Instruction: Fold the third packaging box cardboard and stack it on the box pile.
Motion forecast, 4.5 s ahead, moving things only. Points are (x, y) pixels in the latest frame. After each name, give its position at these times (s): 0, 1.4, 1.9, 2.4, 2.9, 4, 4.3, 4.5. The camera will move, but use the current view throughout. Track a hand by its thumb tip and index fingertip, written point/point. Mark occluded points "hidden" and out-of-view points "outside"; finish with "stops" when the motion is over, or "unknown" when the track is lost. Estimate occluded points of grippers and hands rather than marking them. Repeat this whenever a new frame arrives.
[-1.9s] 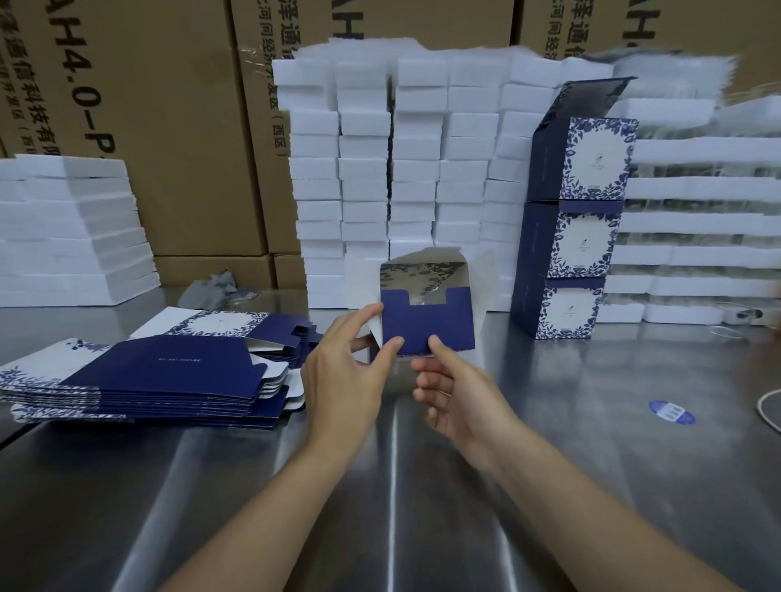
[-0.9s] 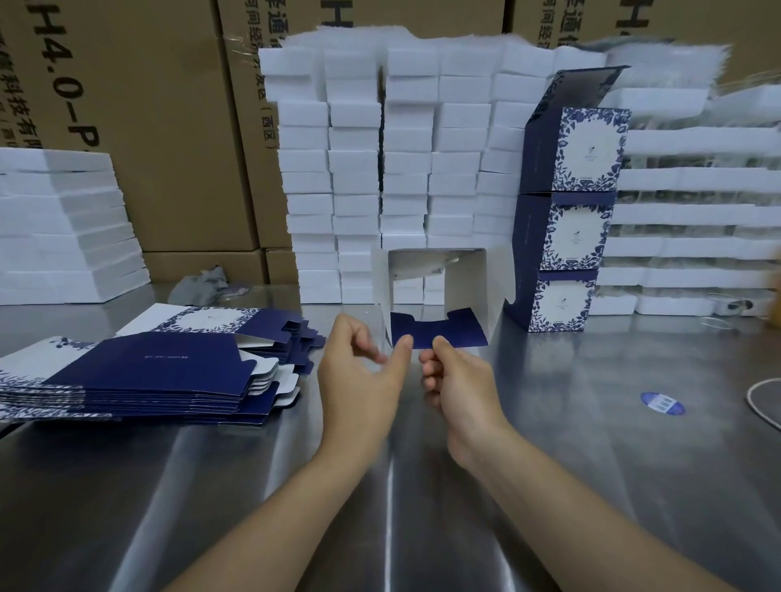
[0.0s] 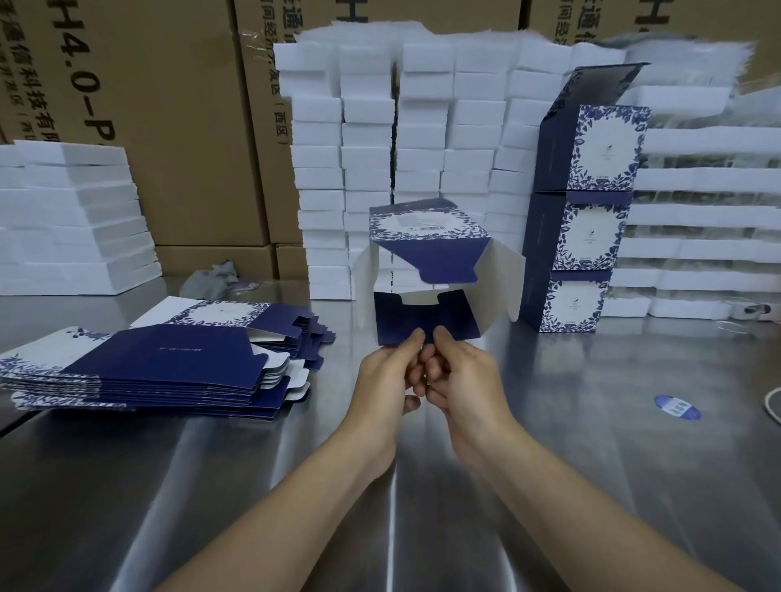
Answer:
navy floral cardboard packaging box: (431, 271) (428, 279) (427, 283) (418, 282) (420, 286) (412, 291) (405, 291) (410, 286)
left hand: (422, 335)/(429, 364) (400, 344)/(402, 371) (386, 350)/(392, 367) (377, 350)/(381, 367) (389, 341)/(386, 362) (377, 337)/(377, 375) (384, 339)/(378, 381) (387, 335)/(377, 373)
right hand: (432, 332)/(425, 363) (437, 354)/(439, 368) (447, 354)/(449, 365) (451, 349)/(446, 365) (444, 346)/(446, 362) (449, 308)/(469, 335) (473, 298)/(449, 332) (454, 307)/(450, 331)

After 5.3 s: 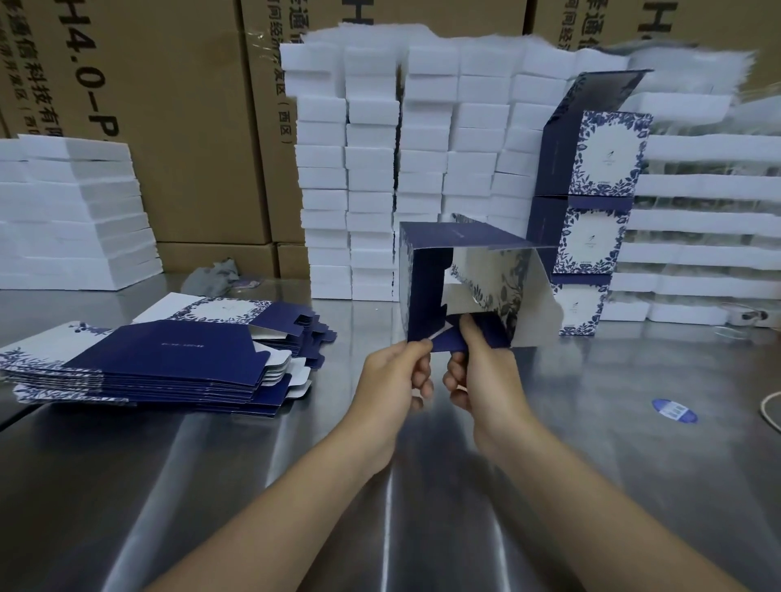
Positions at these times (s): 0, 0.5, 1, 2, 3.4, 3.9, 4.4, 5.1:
navy floral cardboard packaging box: (466, 284) (461, 287) (456, 287) (447, 283) (443, 285) (436, 294) (394, 313) (427, 310)
left hand: (429, 345)/(424, 369) (428, 348)/(426, 370) (422, 347)/(409, 370) (409, 342)/(396, 370) (412, 345)/(406, 367) (411, 349)/(411, 363) (407, 337)/(330, 282) (376, 342)/(369, 320)
right hand: (458, 321)/(454, 357) (430, 350)/(435, 369) (441, 346)/(446, 365) (470, 342)/(482, 360) (445, 341)/(449, 365) (461, 345)/(461, 363) (442, 340)/(460, 370) (457, 338)/(472, 298)

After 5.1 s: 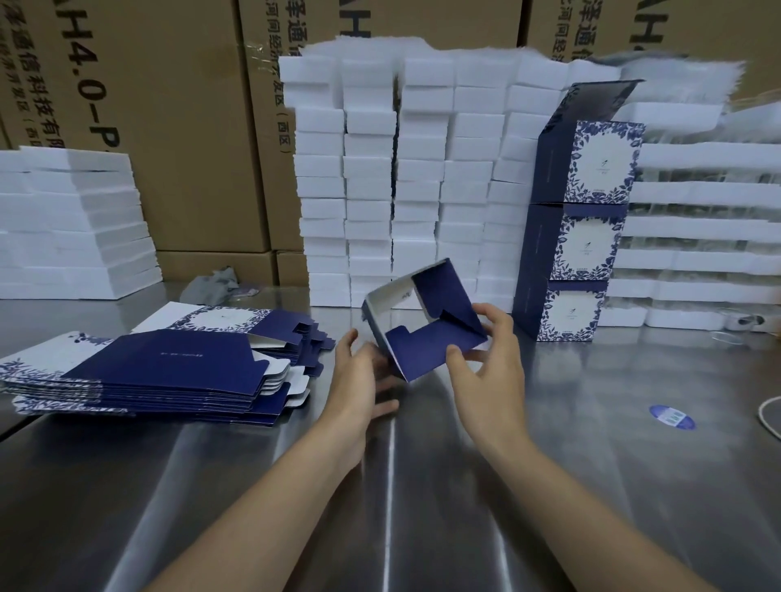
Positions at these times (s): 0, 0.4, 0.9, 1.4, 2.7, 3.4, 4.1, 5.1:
navy floral cardboard packaging box: (425, 319) (410, 299) (420, 302) (417, 306) (390, 303) (391, 307) (385, 310) (420, 300)
left hand: (374, 351)/(367, 329) (405, 359)/(369, 317) (402, 315)/(387, 322) (389, 310)/(379, 326) (364, 326)/(368, 339) (425, 337)/(428, 368) (424, 346)/(420, 374) (416, 347)/(409, 374)
right hand: (454, 346)/(469, 306) (406, 358)/(403, 357) (427, 340)/(421, 358) (429, 345)/(422, 349) (436, 329)/(425, 368) (430, 346)/(417, 371) (434, 366)/(429, 379) (428, 358)/(428, 377)

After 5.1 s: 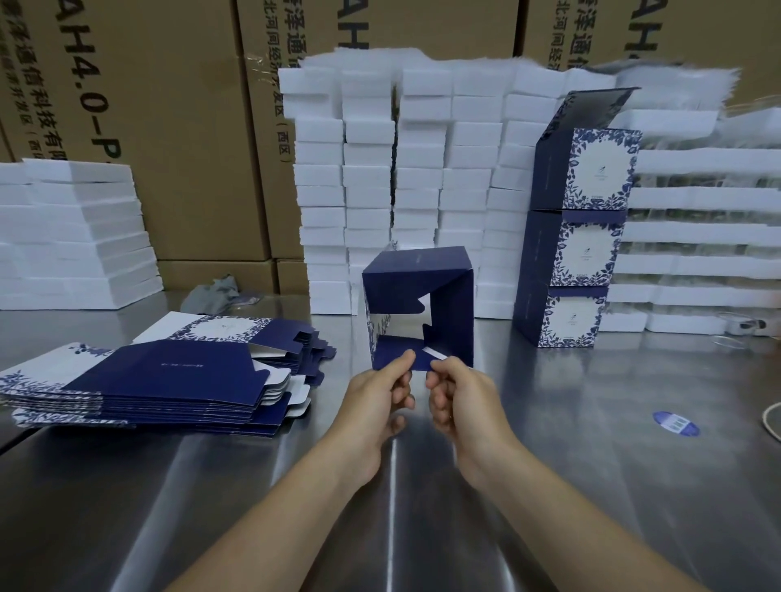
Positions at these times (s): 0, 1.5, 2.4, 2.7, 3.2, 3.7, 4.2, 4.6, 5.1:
navy floral cardboard packaging box: (420, 309) (414, 321) (418, 323) (419, 321) (419, 321) (417, 320) (417, 323) (425, 318) (421, 344)
left hand: (416, 356)/(410, 383) (414, 365)/(408, 394) (386, 355)/(385, 373) (385, 353)/(384, 371) (385, 354)/(385, 370) (385, 352)/(382, 370) (394, 356)/(393, 383) (413, 377)/(408, 378) (400, 360)/(385, 316)
right hand: (429, 366)/(429, 386) (433, 364)/(426, 387) (431, 356)/(428, 391) (432, 355)/(429, 392) (432, 356)/(428, 392) (433, 355)/(428, 391) (433, 363)/(430, 388) (448, 351)/(449, 377) (460, 343)/(473, 382)

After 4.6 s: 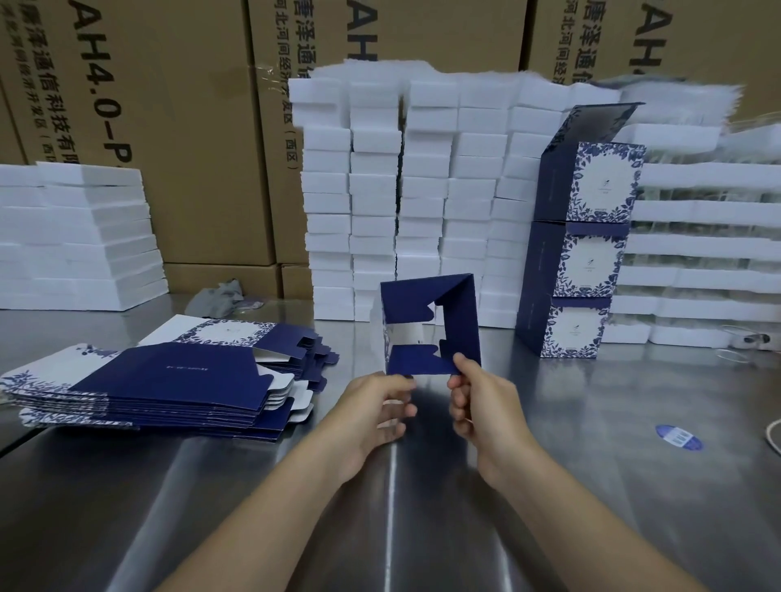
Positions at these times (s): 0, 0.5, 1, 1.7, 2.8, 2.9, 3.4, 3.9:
navy floral cardboard packaging box: (428, 326) (425, 352) (422, 333) (420, 338) (427, 349) (427, 350) (431, 341) (433, 343)
left hand: (416, 385)/(411, 386) (404, 368)/(389, 324) (417, 365)/(387, 330) (403, 351)/(373, 338) (413, 365)/(385, 348) (415, 369)/(386, 349) (411, 368)/(395, 362) (412, 364)/(387, 344)
right hand: (451, 360)/(452, 386) (463, 352)/(476, 391) (452, 351)/(460, 340) (430, 357)/(448, 352) (433, 366)/(455, 349) (433, 368)/(455, 350) (436, 373)/(459, 350) (438, 366)/(461, 352)

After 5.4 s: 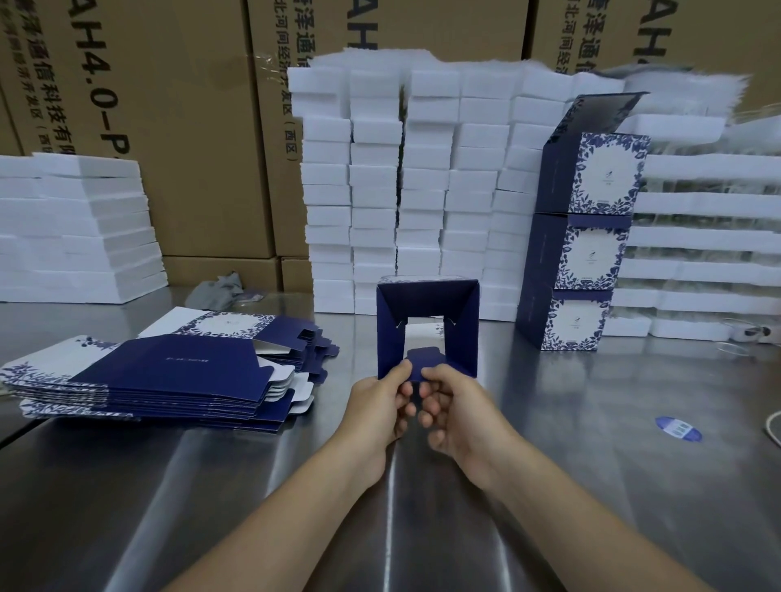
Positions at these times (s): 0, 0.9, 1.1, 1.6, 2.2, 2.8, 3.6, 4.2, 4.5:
navy floral cardboard packaging box: (427, 330) (432, 324) (430, 324) (428, 324) (428, 327) (432, 330) (431, 326) (419, 317) (404, 333)
left hand: (411, 363)/(417, 390) (425, 365)/(419, 389) (427, 373)/(428, 394) (424, 376)/(422, 397) (415, 376)/(419, 400) (404, 374)/(409, 397) (394, 374)/(402, 390) (390, 356)/(391, 366) (379, 339)/(362, 315)
right hand: (418, 374)/(418, 396) (432, 379)/(432, 391) (432, 378)/(434, 394) (434, 381)/(438, 396) (444, 379)/(438, 392) (452, 381)/(445, 391) (462, 380)/(455, 391) (455, 368)/(448, 380) (449, 374)/(447, 392)

